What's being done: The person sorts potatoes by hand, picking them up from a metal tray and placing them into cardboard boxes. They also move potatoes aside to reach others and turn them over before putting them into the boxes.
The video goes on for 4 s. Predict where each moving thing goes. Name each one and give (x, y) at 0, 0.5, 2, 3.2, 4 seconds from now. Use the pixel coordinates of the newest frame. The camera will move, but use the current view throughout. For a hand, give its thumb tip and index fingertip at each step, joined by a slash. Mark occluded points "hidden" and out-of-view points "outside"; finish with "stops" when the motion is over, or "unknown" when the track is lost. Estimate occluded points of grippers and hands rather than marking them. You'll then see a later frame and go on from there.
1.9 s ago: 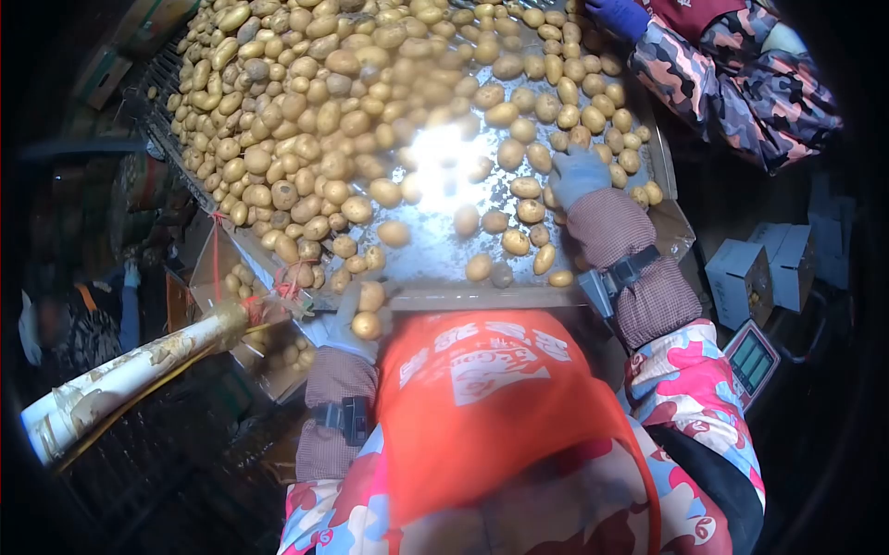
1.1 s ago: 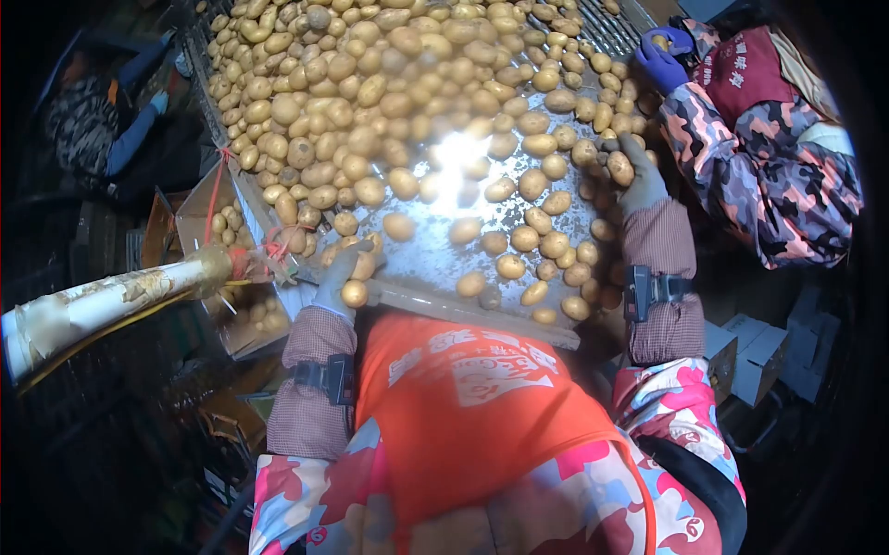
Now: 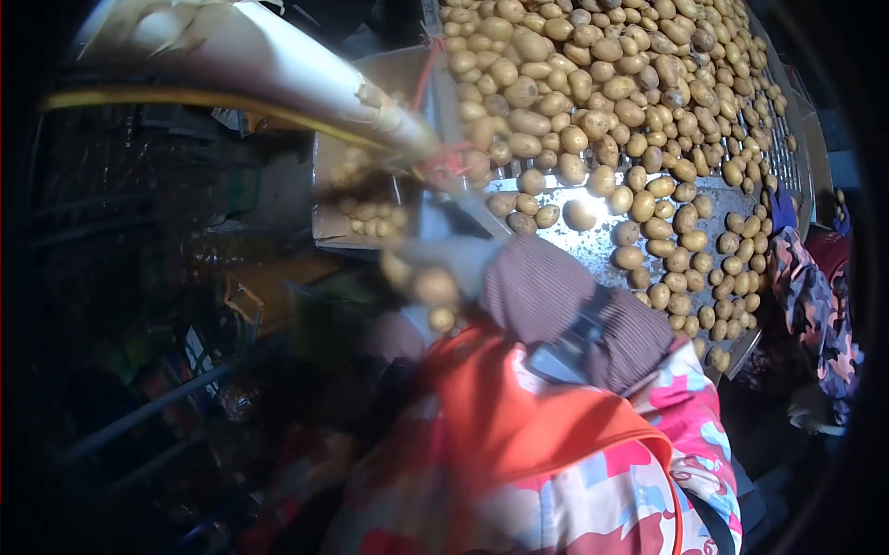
small round yellow potato: (442, 319) (487, 287) (527, 256) (519, 237) hidden
tan potato: (533, 249) (519, 270) (550, 242) (515, 199) hidden
yellow potato: hidden hidden hidden (631, 297) (614, 309)
left hand: (453, 284)/(463, 278) (521, 254)/(531, 258) (555, 223)/(561, 230) (534, 199)/(527, 184) (608, 328)/(619, 311)
right hand: (429, 263)/(416, 251) (615, 294)/(631, 264) (661, 328)/(678, 309) (616, 306)/(630, 281) (627, 304)/(635, 276)

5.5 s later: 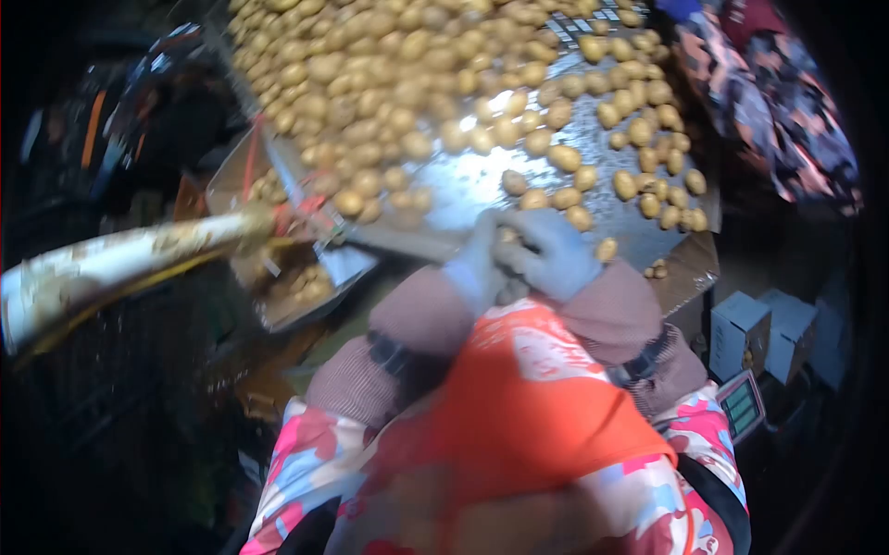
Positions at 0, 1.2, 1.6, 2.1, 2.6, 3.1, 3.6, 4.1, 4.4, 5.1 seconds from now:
blemished tan potato: hidden hidden hidden hidden hidden (466, 133) (481, 190) (445, 187) (406, 166) (397, 159)
left hand: (492, 211)/(530, 235) (441, 202)/(468, 224) (446, 215)/(466, 220) (279, 285)/(286, 278) (446, 220)/(467, 222) (466, 183)/(437, 141) (500, 215)/(490, 159) (465, 195)/(451, 169) (401, 176)/(388, 166) (385, 124)/(409, 123)
right hand: (505, 250)/(499, 230) (629, 113)/(634, 92) (554, 169)/(556, 151) (602, 125)/(604, 92) (481, 88)/(492, 68) (465, 138)/(471, 112) (481, 182)/(485, 156) (489, 150)/(482, 140) (460, 33)/outside (426, 23)/(420, 0)

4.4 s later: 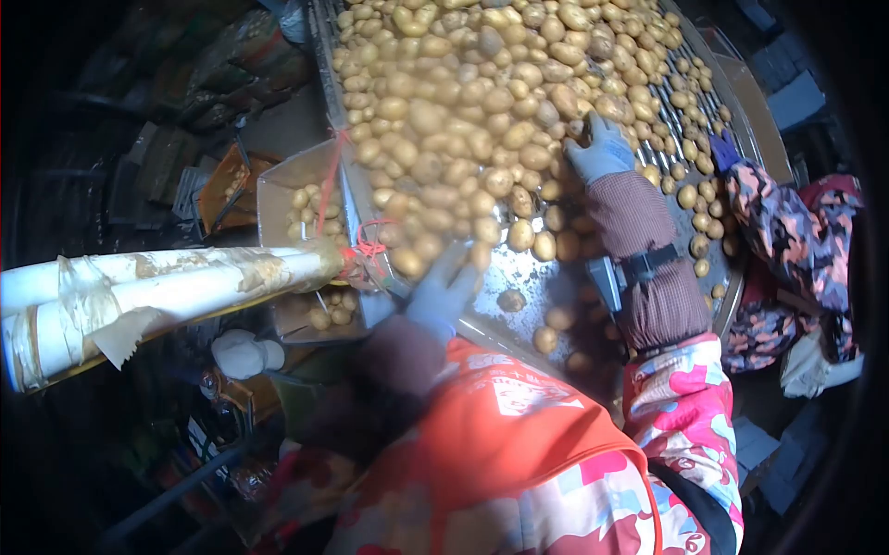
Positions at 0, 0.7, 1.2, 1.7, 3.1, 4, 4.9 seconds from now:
blemished tan potato: (479, 257) (476, 250) (449, 262) (419, 325) hidden hidden hidden
brownish potato: hidden (547, 109) (454, 233) (416, 295) hidden hidden hidden
left hand: (475, 268)/(461, 247) (476, 213)/(496, 218) (445, 216)/(476, 219) (419, 269)/(435, 285) (503, 88)/(489, 69) (509, 162)/(487, 141) (387, 373)/(387, 380)
right hand: (567, 143)/(592, 112) (542, 120)/(543, 92) (470, 46)/(465, 12) (526, 220)/(534, 182) (583, 370)/(601, 341) (568, 370)/(584, 338) (571, 366)/(591, 341)

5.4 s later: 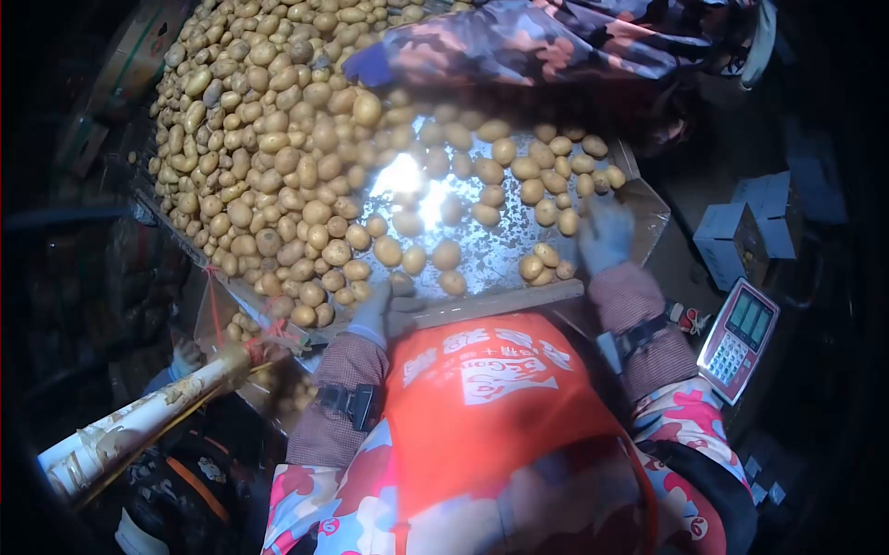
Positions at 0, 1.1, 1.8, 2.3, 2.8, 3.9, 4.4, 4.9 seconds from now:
spotted yellow potato: hidden (465, 182) (430, 272) (445, 305) (443, 301) hidden hidden hidden
left hand: (389, 283)/(410, 289) (382, 277)/(392, 288) (419, 260)/(446, 250) (425, 282)/(454, 276) (433, 279)/(469, 282) (365, 288)/(397, 285) (367, 286)/(402, 285) (372, 284)/(403, 286)
right hand: (585, 224)/(587, 201) (470, 184)/(467, 165) (431, 289)/(418, 256) (452, 307)/(431, 284) (446, 313)/(449, 288) (527, 254)/(523, 216) (492, 263)/(477, 239) (457, 251)/(445, 223)

